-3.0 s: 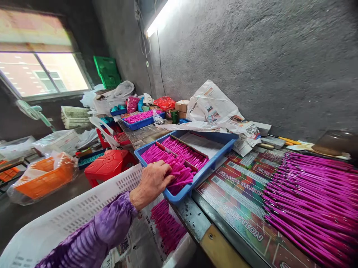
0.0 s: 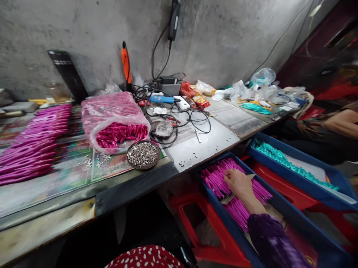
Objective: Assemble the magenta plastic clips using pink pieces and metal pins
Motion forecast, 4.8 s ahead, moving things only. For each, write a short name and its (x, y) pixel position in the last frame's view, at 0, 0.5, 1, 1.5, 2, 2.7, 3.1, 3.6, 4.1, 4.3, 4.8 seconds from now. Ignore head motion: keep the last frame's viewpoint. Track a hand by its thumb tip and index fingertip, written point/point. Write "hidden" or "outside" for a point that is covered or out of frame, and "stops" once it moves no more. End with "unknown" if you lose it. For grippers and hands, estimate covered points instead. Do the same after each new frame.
magenta plastic clip arm: hidden (46, 207) (22, 246) (46, 254) (47, 248) (46, 249) (46, 248) (28, 231) outside outside (33, 180)
magenta plastic clip arm: hidden hidden hidden (75, 232) (76, 233) (77, 233) (77, 232) (59, 217) (16, 170) (15, 162) (58, 173)

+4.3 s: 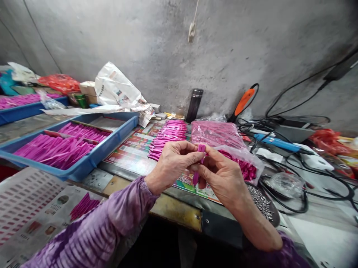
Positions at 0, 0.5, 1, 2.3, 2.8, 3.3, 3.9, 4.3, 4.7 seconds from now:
magenta plastic clip arm: (197, 162) (203, 180) (208, 170) (220, 210) (222, 197) (213, 212) (213, 208) (199, 205) (196, 203)
magenta plastic clip arm: (201, 163) (206, 181) (211, 171) (223, 211) (225, 199) (217, 215) (217, 208) (201, 208) (198, 205)
left hand: (210, 153)/(202, 158) (216, 173)/(209, 176) (224, 166)/(214, 168) (229, 211)/(228, 209) (237, 194)/(229, 196) (236, 208)/(220, 207) (216, 214)/(218, 214) (201, 206)/(204, 210) (198, 204)/(201, 208)
right hand: (191, 162)/(190, 147) (196, 180)/(198, 161) (201, 172)/(202, 155) (213, 213)/(216, 191) (216, 197)/(214, 180) (221, 200)/(215, 189) (215, 206)/(213, 208) (240, 172)/(236, 173) (235, 173)/(233, 175)

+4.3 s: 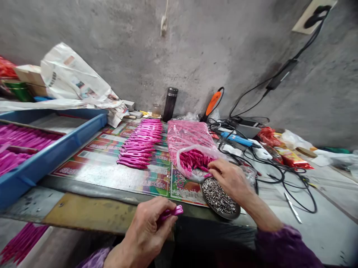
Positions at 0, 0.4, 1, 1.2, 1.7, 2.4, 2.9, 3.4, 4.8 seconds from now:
magenta plastic clip arm: (171, 212) (169, 209) (174, 224) (178, 236) (180, 258) (173, 264) outside outside (175, 267)
magenta plastic clip arm: (173, 214) (170, 211) (176, 226) (180, 238) (182, 262) (174, 267) outside outside outside
shiny pink pointed tip piece: hidden hidden (213, 191) (211, 225) (210, 252) (197, 256) (188, 267) outside (189, 266)
left hand: (173, 213)/(176, 216) (170, 211)/(173, 215) (174, 225)/(180, 227) (178, 240)/(184, 242) (180, 263)/(185, 267) outside outside outside (176, 263)/(181, 266)
right hand: (210, 169)/(206, 170) (206, 169)/(204, 172) (208, 193)/(207, 189) (204, 227)/(206, 221) (203, 254)/(205, 245) (193, 263)/(193, 251) outside/(183, 267) outside (210, 251)/(205, 239)

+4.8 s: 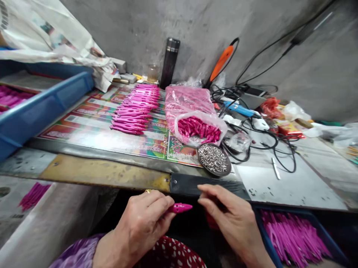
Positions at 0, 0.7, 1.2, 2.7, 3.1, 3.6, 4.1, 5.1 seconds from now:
magenta plastic clip arm: (171, 208) (170, 199) (171, 206) hidden hidden hidden hidden (174, 197)
magenta plastic clip arm: (172, 210) (171, 201) (172, 207) hidden hidden hidden hidden (175, 198)
shiny pink pointed tip piece: (182, 208) (182, 197) (183, 204) (179, 209) (178, 207) (186, 207) (195, 208) (186, 195)
left hand: (171, 206)/(175, 208) (172, 196)/(175, 198) (171, 205)/(175, 207) (169, 211)/(175, 216) (170, 212)/(175, 212) (174, 215)/(179, 210) (182, 213)/(188, 208) (175, 194)/(180, 196)
right hand: (201, 197)/(198, 189) (220, 174)/(215, 172) (207, 190)/(205, 194) (187, 206)/(182, 214) (184, 208)/(178, 212) (179, 206)/(181, 212) (182, 204)/(177, 218) (221, 175)/(215, 170)

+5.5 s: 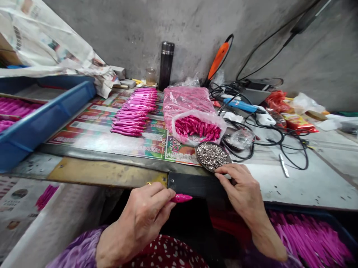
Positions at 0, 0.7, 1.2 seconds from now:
shiny pink pointed tip piece: (183, 198) (176, 206) hidden
left hand: (171, 199)/(177, 199) (171, 207)/(177, 209) (165, 204)/(170, 209)
right hand: (219, 171)/(216, 174) (185, 204)/(179, 208) (184, 214)/(171, 206)

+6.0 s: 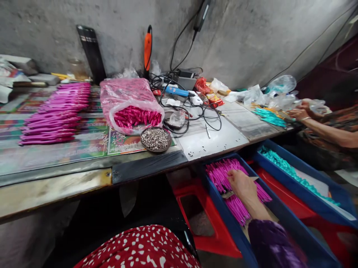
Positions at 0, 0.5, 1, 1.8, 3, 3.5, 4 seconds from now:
magenta plastic clip arm: hidden hidden (47, 170) (95, 201) (97, 202) (83, 154) (88, 139)
magenta plastic clip arm: hidden hidden (201, 167) (111, 196) (111, 198) (93, 154) (95, 138)
right hand: (230, 176)/(228, 176) (230, 176)/(229, 180) (198, 171)/(197, 172) (108, 196)/(102, 179) (105, 201)/(107, 182) (90, 154)/(84, 140) (94, 140)/(83, 130)

